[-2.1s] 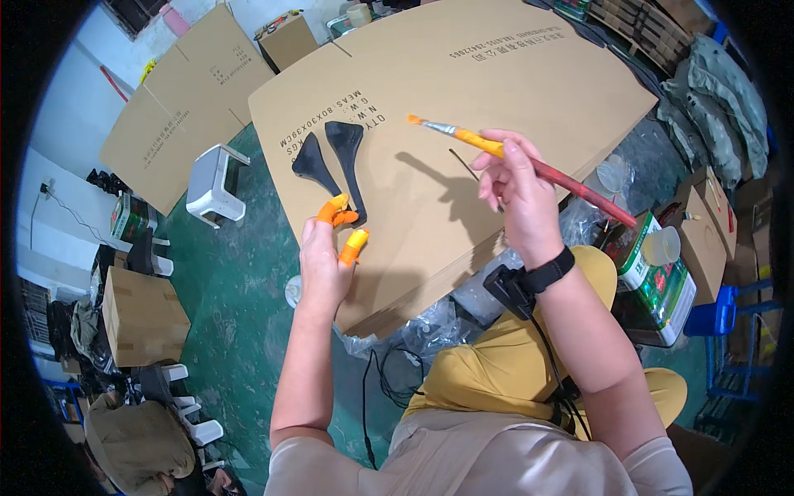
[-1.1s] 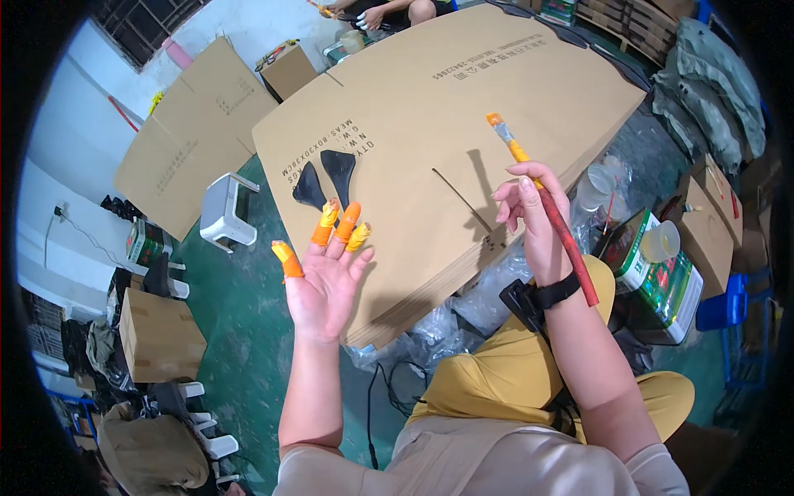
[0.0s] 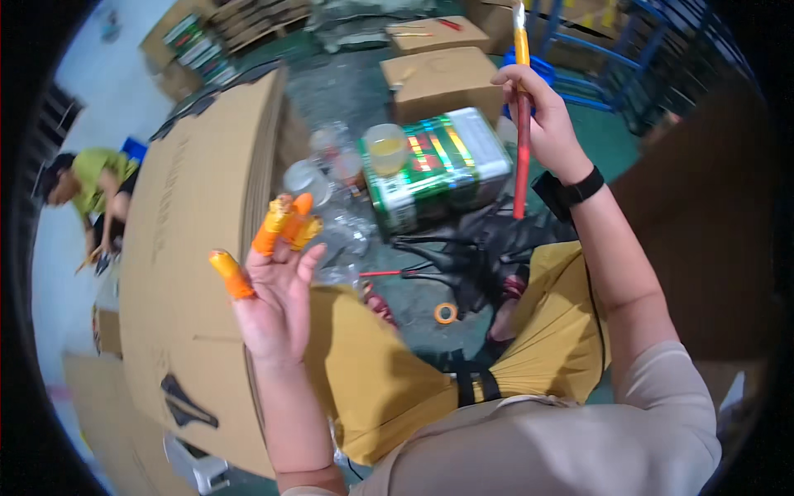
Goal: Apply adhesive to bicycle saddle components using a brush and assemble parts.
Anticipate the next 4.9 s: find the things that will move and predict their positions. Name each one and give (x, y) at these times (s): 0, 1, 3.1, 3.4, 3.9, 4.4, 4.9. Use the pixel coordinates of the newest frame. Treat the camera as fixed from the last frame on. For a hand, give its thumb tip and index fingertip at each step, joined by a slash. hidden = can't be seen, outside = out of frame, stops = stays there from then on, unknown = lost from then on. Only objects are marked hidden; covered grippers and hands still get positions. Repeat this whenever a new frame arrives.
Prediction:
paintbrush with red and yellow handle: (522, 99) (484, 126) (427, 143) (423, 155) (426, 149) (435, 147) (473, 127)
used strip of yellow tape: hidden hidden (406, 177) (406, 180) (414, 189) (414, 171) (439, 153)
left hand: (216, 257)/(280, 203) (324, 171)/(360, 165) (363, 194)/(392, 191) (358, 192)/(392, 192) (373, 198)/(392, 207) (403, 207)/(406, 178) (408, 218)/(409, 193)
right hand: (513, 104)/(500, 83) (482, 127)/(479, 123) (424, 185)/(422, 174) (425, 192)/(421, 181) (425, 192)/(425, 182) (423, 178)/(423, 179) (457, 138)/(458, 140)

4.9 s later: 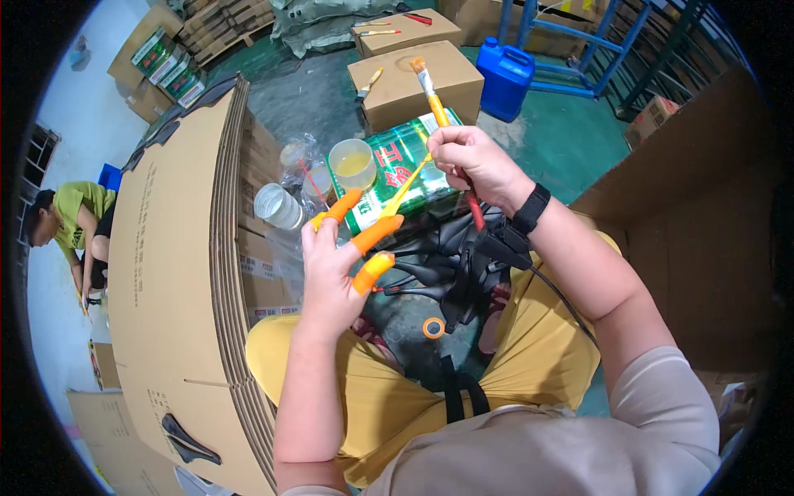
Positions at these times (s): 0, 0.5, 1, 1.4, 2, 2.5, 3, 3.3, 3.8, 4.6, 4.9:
paintbrush with red and yellow handle: (449, 139) (496, 115) (474, 105) (492, 101) (488, 129) (478, 130) (451, 109) (458, 131) (494, 116) (540, 143) (524, 135)
roll of yellow tape: (434, 327) (434, 327) (434, 327) (434, 327) (434, 327) (434, 327) (434, 327) (434, 327) (434, 327) (433, 323) (434, 300)
used strip of yellow tape: (407, 185) (442, 129) (416, 169) (442, 139) (468, 154) (461, 156) (422, 145) (429, 158) stops
left hand: (382, 252)/(382, 222) (320, 232)/(323, 213) (303, 224)/(341, 221) (276, 226)/(351, 209) (259, 244)/(315, 221) (258, 243)/(318, 222) (234, 244)/(290, 221) (236, 245)/(279, 225) (397, 267)/(394, 280) (436, 334)/(428, 325) (431, 304)/(420, 301)
right hand: (432, 153)/(433, 154) (483, 108)/(479, 109) (452, 130)/(455, 130) (469, 114)/(469, 116) (474, 146)/(478, 143) (466, 148)/(469, 148) (431, 128)/(432, 128) (446, 151)/(447, 151) (469, 105)/(453, 97) (524, 137)/(509, 129) (505, 141)/(489, 131)

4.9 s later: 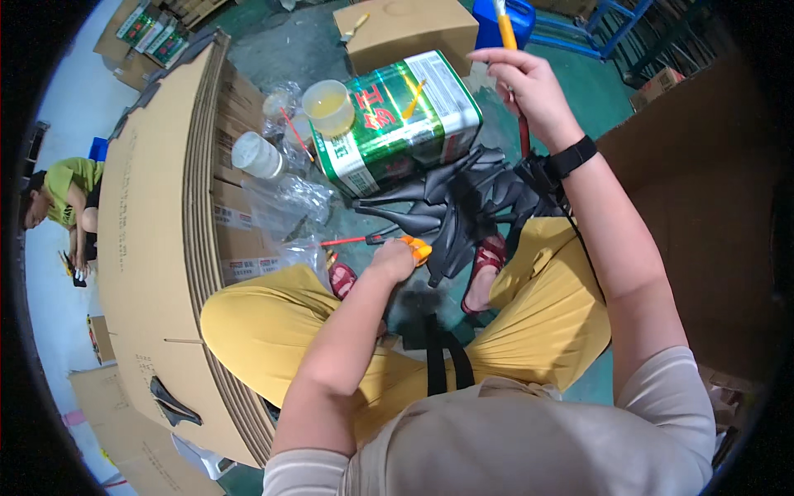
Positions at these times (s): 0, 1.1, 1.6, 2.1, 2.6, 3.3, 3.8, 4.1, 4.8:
paintbrush with red and yellow handle: (514, 64) (396, 86) (430, 111) (416, 101) (406, 104) (420, 63) (401, 77) (409, 73) (409, 75)
roll of yellow tape: (418, 250) (346, 125) (331, 131) (321, 131) (318, 126) (376, 135) (364, 161) (364, 164) (372, 181)
left hand: (416, 256)/(405, 252) (258, 138)/(283, 101) (360, 164)/(294, 102) (359, 158)/(297, 110) (339, 142)/(288, 106) (302, 138)/(344, 112) (350, 158)/(373, 129) (351, 152)/(376, 132) (398, 163)/(389, 147)
right hand: (491, 70)/(473, 60) (392, 159)/(385, 145) (391, 128)/(388, 120) (372, 136)/(377, 126) (367, 139)/(375, 120) (389, 125)/(399, 113) (381, 150)/(392, 133) stops

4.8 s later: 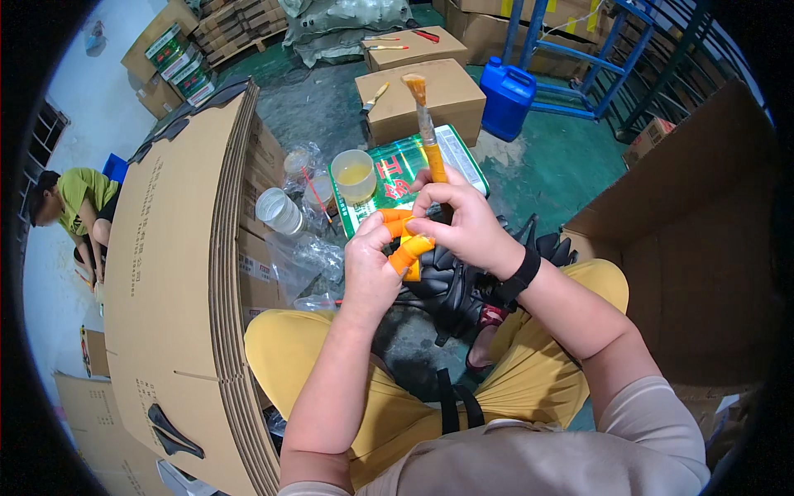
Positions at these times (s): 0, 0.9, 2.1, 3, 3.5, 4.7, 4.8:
paintbrush with red and yellow handle: (437, 167) (459, 192) (470, 163) (482, 188) (441, 228) (456, 238) (462, 230)
roll of yellow tape: (411, 258) (394, 248) (444, 203) (440, 246) (419, 267) (421, 209) (428, 200)
left hand: (424, 240)/(416, 226) (397, 229)/(405, 218) (412, 235)/(428, 233) (373, 221)/(375, 201) (377, 219)/(382, 207) (435, 287)/(430, 248) (433, 285)/(431, 248)
right hand: (415, 227)/(424, 214) (428, 195)/(442, 211) (447, 193)/(442, 184) (447, 229)/(431, 223) (425, 260)/(404, 261) (439, 191)/(439, 200) (447, 184)/(446, 193)

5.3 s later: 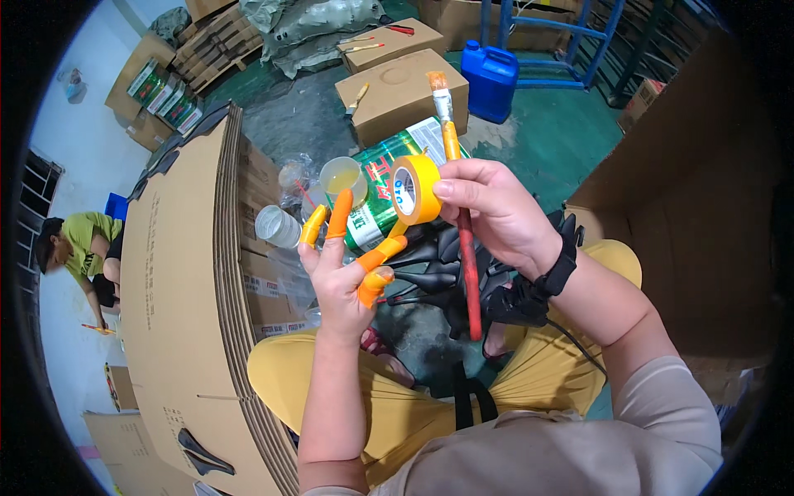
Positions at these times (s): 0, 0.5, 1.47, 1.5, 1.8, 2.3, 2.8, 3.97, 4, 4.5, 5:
paintbrush with red and yellow handle: (460, 198) (467, 199) (412, 243) (412, 243) (410, 191) (383, 219) (396, 227) (412, 321) (413, 328) (428, 383) (425, 270)
roll of yellow tape: (416, 188) (426, 185) (372, 267) (369, 266) (338, 220) (362, 269) (386, 289) hidden hidden hidden (447, 335)
left hand: (403, 269)/(394, 239) (434, 298)/(427, 258) (321, 228)/(316, 202) (320, 227)/(316, 202) (340, 229)/(340, 210) (348, 231)/(350, 215) (366, 251)/(361, 233) (386, 345)/(394, 335) (390, 347)/(398, 337) (409, 392)/(418, 381) (394, 309)/(412, 288)
right hand: (437, 181)/(434, 188) (443, 166)/(446, 181) (402, 289)/(394, 273) (400, 289)/(392, 274) (385, 231)/(375, 217) (357, 241)/(360, 235) (378, 259)/(382, 251) (415, 353)/(409, 347) (418, 355)/(411, 350) (444, 391)/(443, 384) (423, 315)/(421, 309)

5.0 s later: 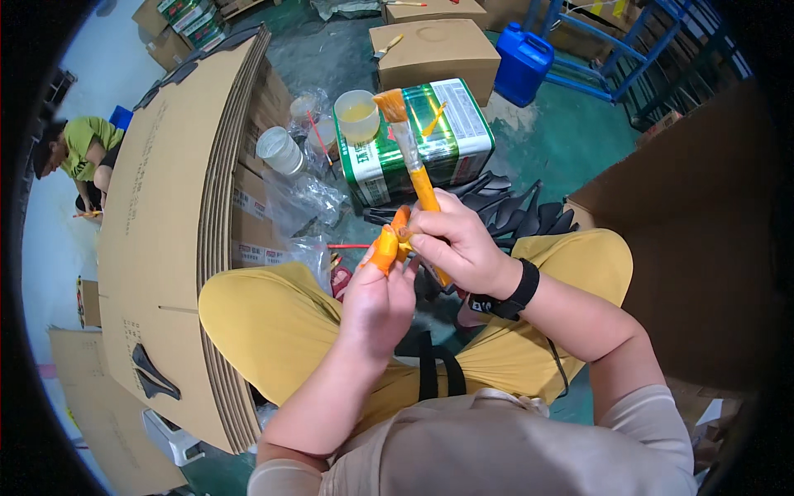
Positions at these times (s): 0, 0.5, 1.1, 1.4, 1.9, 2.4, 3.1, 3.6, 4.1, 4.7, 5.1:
paintbrush with red and yellow handle: (427, 198) (416, 190) (473, 166) (452, 179) (448, 175) (469, 175) (399, 211) (356, 181) (337, 118) (414, 62) (385, 77)
roll of yellow tape: (437, 268) (430, 266) (454, 231) (425, 231) (410, 243) (397, 230) (401, 237) (346, 264) stops
left hand: (384, 237)/(407, 220) (365, 230)/(393, 203) (306, 260)/(347, 236) (354, 214)/(355, 179) (408, 230)/(370, 178) (403, 233)/(347, 171) (200, 183)/(215, 149) (181, 221)/(228, 177) (208, 212)/(233, 185) (187, 421)/(180, 416) (179, 396)/(183, 396)
right hand: (415, 244)/(414, 239) (402, 237)/(395, 238) (458, 178)/(449, 181) (428, 200)/(424, 198) (415, 221)/(405, 176) (435, 188)/(430, 187) (387, 238)/(399, 238) (333, 204)/(335, 197) (314, 126)/(305, 110) (397, 73)/(384, 69) (372, 95)/(357, 92)

